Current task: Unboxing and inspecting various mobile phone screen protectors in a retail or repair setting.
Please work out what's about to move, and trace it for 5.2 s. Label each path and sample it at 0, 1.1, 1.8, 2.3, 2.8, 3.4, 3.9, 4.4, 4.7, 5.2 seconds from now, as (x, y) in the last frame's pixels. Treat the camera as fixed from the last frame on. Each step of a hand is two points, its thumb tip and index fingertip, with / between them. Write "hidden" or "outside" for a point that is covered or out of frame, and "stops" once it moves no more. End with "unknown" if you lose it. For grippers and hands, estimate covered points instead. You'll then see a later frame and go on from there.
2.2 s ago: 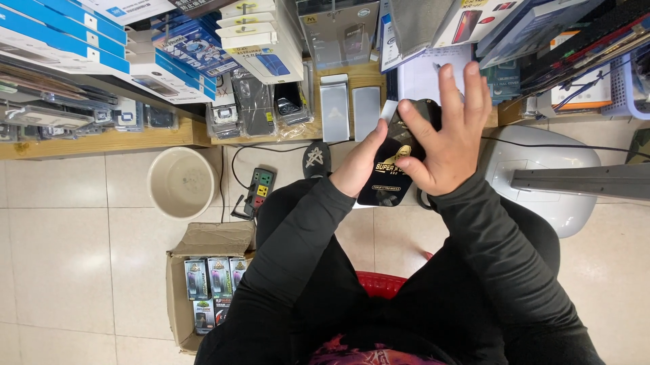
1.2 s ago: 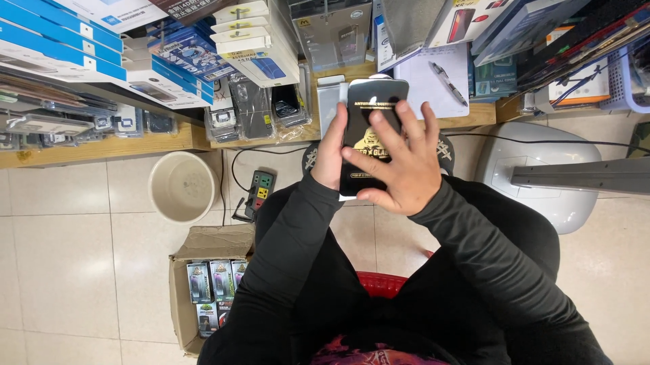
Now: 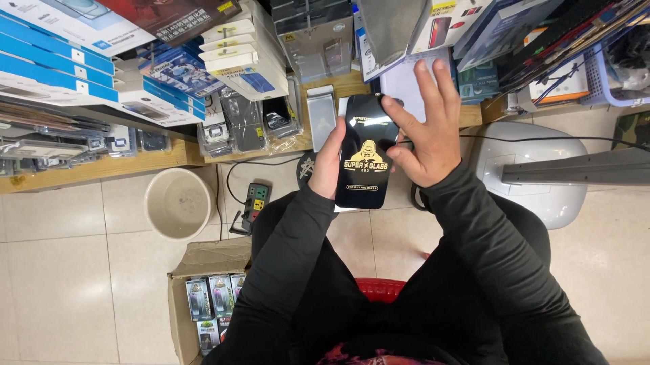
black Super Glass screen protector: (367, 153) (372, 156) (364, 146) (380, 160) (365, 148) (313, 118) (319, 116) (306, 118) stops
white paper sleeve: (360, 155) (364, 159) (355, 150) (370, 161) (359, 153) (317, 128) (321, 125) (311, 129) stops
left hand: (343, 119)/(385, 122) (346, 121)/(386, 121) (324, 112)/(362, 109) (358, 129)/(395, 123) (336, 123)/(374, 110) (266, 95)/(321, 80) (272, 95)/(312, 72) (258, 102)/(283, 72) stops
right hand: (394, 154)/(385, 100) (410, 139)/(401, 85) (360, 181)/(339, 137) (392, 152)/(384, 99) (399, 144)/(393, 85) (371, 181)/(349, 137) (340, 210)/(322, 169) (363, 185)/(350, 138) (361, 192)/(349, 146) (359, 195)/(351, 147)

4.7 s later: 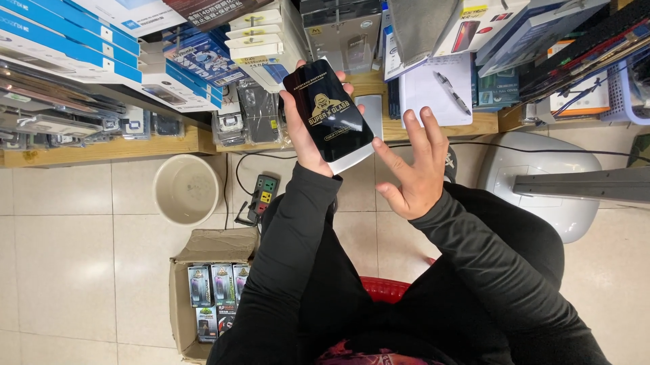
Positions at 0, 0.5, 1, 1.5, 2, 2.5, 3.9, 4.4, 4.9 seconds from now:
black Super Glass screen protector: (327, 112) (328, 112) (339, 115) (373, 128) (418, 166) (419, 143) (426, 148) stops
white paper sleeve: (330, 123) (330, 123) (340, 125) (353, 133) (403, 159) (384, 136) (377, 134) (376, 136) (378, 128)
left hand: (280, 92)/(306, 64) (285, 91)/(307, 66) (299, 91)/(321, 71) (360, 95)/(362, 68) (426, 159)/(429, 110) (410, 138)/(387, 83) (393, 122)/(383, 87) (393, 119)/(383, 89) (392, 120)/(377, 82)
right hand: (380, 190)/(371, 143) (378, 192)/(373, 144) (371, 203)/(359, 159) (381, 208)/(363, 168) (451, 144)/(429, 98) (457, 109)/(437, 77) (479, 102)/(417, 90) (472, 98)/(415, 85) (480, 109)/(424, 83)

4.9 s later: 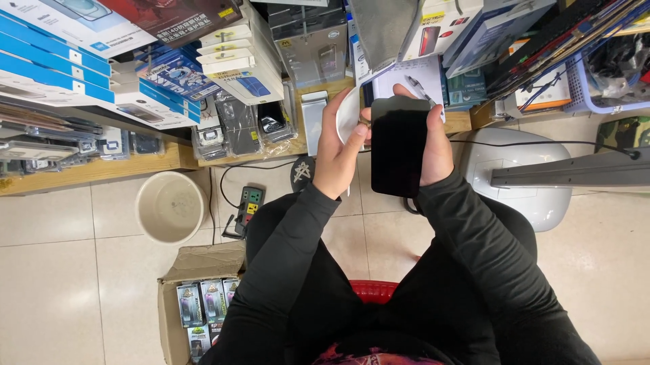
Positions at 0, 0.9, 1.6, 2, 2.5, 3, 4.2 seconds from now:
black Super Glass screen protector: (398, 147) (361, 137) (370, 144) (370, 151) (345, 135) (348, 136) (361, 146)
white paper sleeve: (349, 132) (357, 152) (361, 155) (360, 156) (336, 144) (341, 147) (351, 154)
left hand: (361, 124)/(345, 89) (333, 120)/(379, 106) (345, 119)/(392, 115) (346, 121)/(380, 116) (326, 112)/(360, 104) (318, 106)/(366, 100) (340, 128)/(374, 114)
right hand: (440, 108)/(388, 87) (413, 104)/(394, 90) (430, 111)/(421, 73) (400, 141)/(395, 84) (354, 196)/(333, 152) (343, 208)/(318, 172) (389, 142)/(387, 86)

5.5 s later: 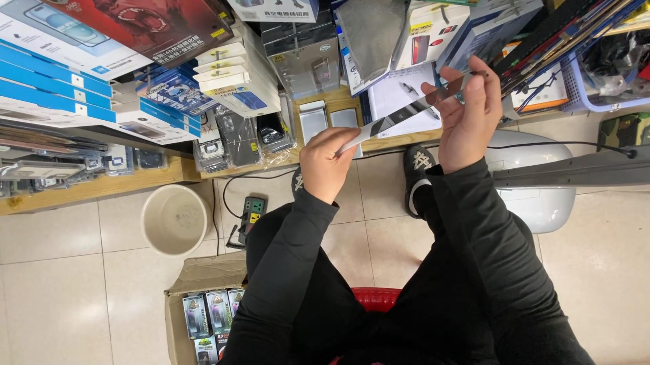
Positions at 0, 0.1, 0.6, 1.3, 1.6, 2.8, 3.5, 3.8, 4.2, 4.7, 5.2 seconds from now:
black Super Glass screen protector: (416, 106) (415, 108) (393, 113) (365, 149) (360, 153) hidden hidden hidden hidden hidden hidden
white paper sleeve: (352, 143) (352, 144) (360, 164) (358, 182) (356, 183) (347, 166) (366, 168) (370, 178) (370, 181) (332, 155) (322, 134)
left hand: (355, 141)/(359, 132) (355, 144)/(360, 135) (371, 148)/(340, 162) (373, 149)/(370, 151) (363, 144)/(360, 145) (337, 123)/(338, 128) (352, 131)/(353, 144) (372, 144)/(360, 156) (376, 148)/(362, 160) (297, 105)/(307, 114) (319, 131)/(310, 125)
right hand: (476, 80)/(468, 63) (467, 85)/(469, 63) (433, 93)/(429, 64) (376, 145)/(375, 101) (364, 180)/(364, 107) (345, 172)/(345, 167) (364, 135)/(364, 153) (388, 114)/(383, 133) (398, 107)/(423, 135) (336, 175)/(338, 187) (354, 173)/(358, 184)

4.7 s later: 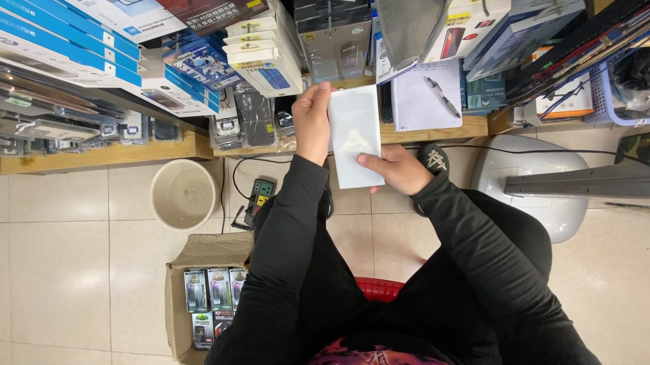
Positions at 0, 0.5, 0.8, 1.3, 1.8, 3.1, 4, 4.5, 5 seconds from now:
white paper sleeve: (356, 137) (344, 118) (328, 123) (327, 112) (332, 121) stops
black Super Glass screen protector: hidden hidden hidden hidden hidden hidden (377, 96) (365, 88) (408, 123)
white paper sleeve: (362, 115) (362, 115) (362, 115) (362, 115) (363, 117) (366, 114) (376, 111) (364, 114) (402, 153)
left hand: (325, 84)/(334, 94) (341, 115)/(332, 109) (342, 135)/(315, 125) (342, 123)/(319, 119) (363, 141)/(365, 154) (331, 98)/(361, 84) (346, 86)/(399, 83) (333, 98)/(391, 91) (379, 120)/(421, 127)
right hand: (358, 158)/(357, 171) (374, 159)/(376, 171) (359, 186)/(365, 181) (354, 206)/(356, 193) (363, 207)/(368, 197) (373, 153)/(362, 158) (370, 166)/(371, 162) (378, 153)/(374, 149) (464, 113)/(419, 82)

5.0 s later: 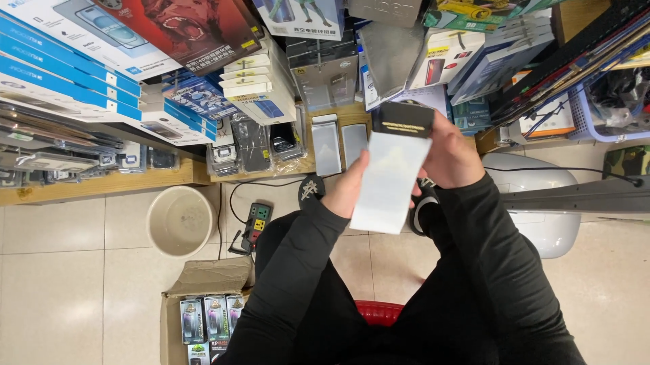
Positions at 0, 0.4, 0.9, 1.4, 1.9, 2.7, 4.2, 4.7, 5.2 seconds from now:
black Super Glass screen protector: (396, 150) (461, 139) (418, 162) (395, 183) (380, 173) (354, 155) (333, 149) (373, 173) (351, 156)
white paper sleeve: (389, 184) (416, 218) (401, 211) (387, 188) (372, 177) (348, 160) (329, 154) (363, 172) (345, 160)
left hand: (368, 148)/(409, 153) (406, 181)/(451, 199) (388, 158)/(436, 170) (374, 148)/(421, 159) (358, 148)/(401, 148) (324, 135)/(368, 129) (296, 120)/(352, 121) (356, 144)/(387, 145) (324, 129)/(373, 134)
right hand: (448, 141)/(404, 111) (536, 101)/(476, 75) (474, 109)/(418, 97) (444, 122)/(390, 125) (415, 171)/(410, 111) (363, 214)/(347, 173) (345, 247)/(322, 213) (400, 180)/(385, 134) (351, 242)/(329, 202)

